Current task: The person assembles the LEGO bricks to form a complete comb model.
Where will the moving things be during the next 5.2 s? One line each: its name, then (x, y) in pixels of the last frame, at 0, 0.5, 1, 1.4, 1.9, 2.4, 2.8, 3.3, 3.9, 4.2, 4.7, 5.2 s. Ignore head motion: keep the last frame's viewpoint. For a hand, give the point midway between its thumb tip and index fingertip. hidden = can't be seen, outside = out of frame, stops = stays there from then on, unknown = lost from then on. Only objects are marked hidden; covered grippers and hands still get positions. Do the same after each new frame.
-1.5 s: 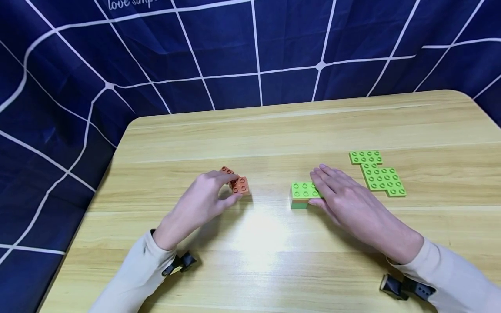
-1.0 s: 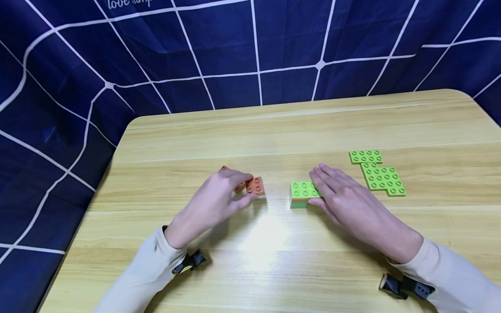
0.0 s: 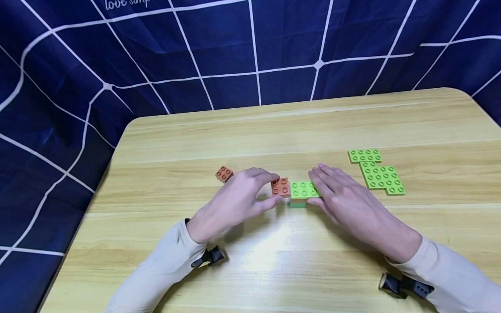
brown 2x2 brick: (280, 187) (288, 187) (296, 186) (298, 186) (297, 186) (297, 187) (297, 187) (297, 187) (297, 183) stops
left hand: (288, 189) (297, 189) (304, 188) (308, 188) (306, 186) (306, 189) (306, 189) (305, 189) (305, 185) (303, 185) (303, 182) (303, 179)
right hand: (318, 187) (318, 187) (316, 188) (316, 189) (316, 189) (313, 186) (310, 187) (309, 187) (306, 181) (308, 179) stops

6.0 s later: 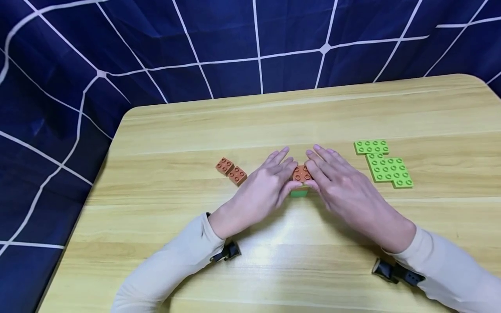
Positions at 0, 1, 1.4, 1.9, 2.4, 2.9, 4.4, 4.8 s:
lime green 2x4 plate: (399, 172) (399, 172) (399, 172) (399, 172) (406, 171) (406, 170) (402, 157) (396, 159)
right hand: (314, 172) (315, 170) (368, 156) (402, 168) (420, 176) (423, 179) (423, 164) (417, 163)

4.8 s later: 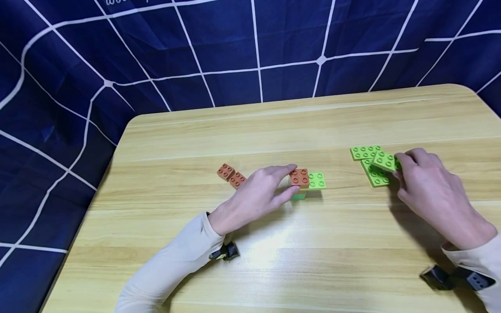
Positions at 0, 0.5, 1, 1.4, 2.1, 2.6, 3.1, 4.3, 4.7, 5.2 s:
lime green 2x4 plate: (390, 163) (380, 159) (369, 159) (362, 159) (352, 163) (340, 163) (330, 168) (312, 172) stops
right hand: (410, 166) (397, 164) (385, 163) (376, 161) (366, 163) (353, 163) (343, 169) (323, 173) (323, 175) (313, 171)

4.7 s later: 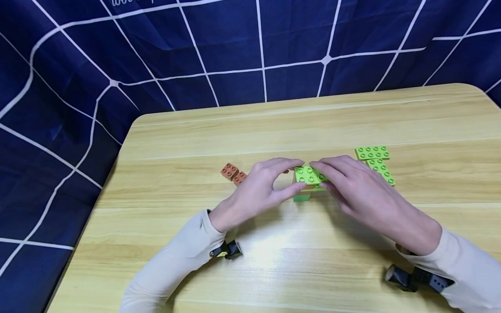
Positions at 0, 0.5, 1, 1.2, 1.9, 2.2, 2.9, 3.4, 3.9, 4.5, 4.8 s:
right hand: (327, 175) (317, 171) (315, 173) (316, 174) (318, 175) (317, 174) (313, 168) stops

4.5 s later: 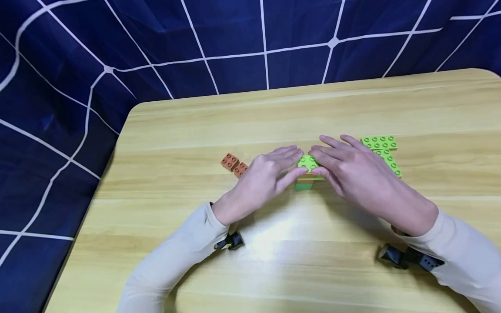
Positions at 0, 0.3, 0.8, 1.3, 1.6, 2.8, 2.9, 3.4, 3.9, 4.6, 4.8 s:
brown 2x2 brick: (241, 170) (241, 170) (241, 170) (241, 170) (242, 170) (245, 174) (245, 174) (248, 175) (248, 175) (255, 168) (259, 167)
left hand: (313, 163) (313, 162) (313, 163) (307, 161) (275, 155) (253, 175) (253, 177) (260, 176) (258, 179) (267, 170) (271, 168)

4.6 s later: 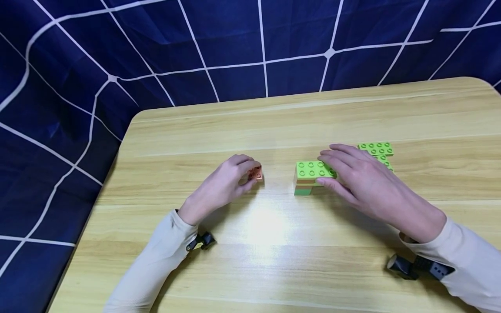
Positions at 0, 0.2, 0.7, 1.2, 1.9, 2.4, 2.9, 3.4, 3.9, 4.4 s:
brown 2x2 brick: (255, 173) (259, 172) (271, 168) (282, 165) (295, 164) (306, 164) (310, 164) stops
left hand: (267, 175) (270, 173) (282, 168) (290, 168) (303, 168) (314, 168) (316, 170) (312, 169) (313, 166) (316, 167)

